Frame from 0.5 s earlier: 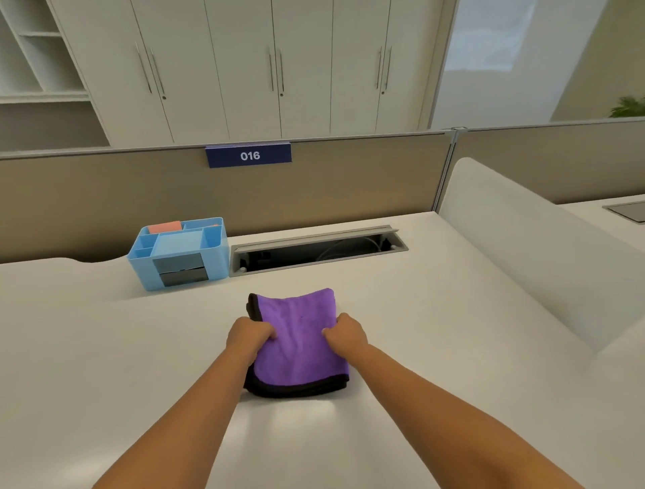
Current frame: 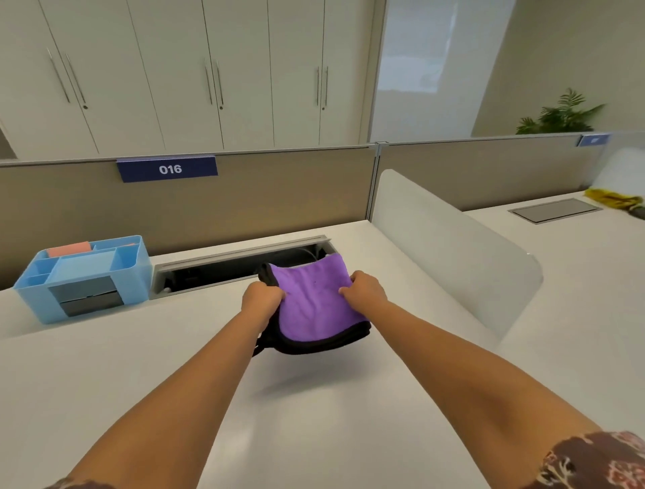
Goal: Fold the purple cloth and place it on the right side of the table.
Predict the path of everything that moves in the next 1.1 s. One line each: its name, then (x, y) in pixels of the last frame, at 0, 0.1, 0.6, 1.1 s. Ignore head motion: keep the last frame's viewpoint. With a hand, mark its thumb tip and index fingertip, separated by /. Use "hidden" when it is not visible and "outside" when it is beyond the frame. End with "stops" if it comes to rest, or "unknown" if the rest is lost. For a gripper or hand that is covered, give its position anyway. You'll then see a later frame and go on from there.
folded purple cloth with black trim: (314, 303) (340, 294) (385, 262) (381, 260)
left hand: (286, 290)/(278, 294) (312, 283)/(302, 286) (362, 255)/(347, 253) (360, 253)/(346, 253)
right hand: (342, 284)/(349, 281) (366, 276)/(372, 273) (405, 243)/(406, 243) (404, 243)/(401, 241)

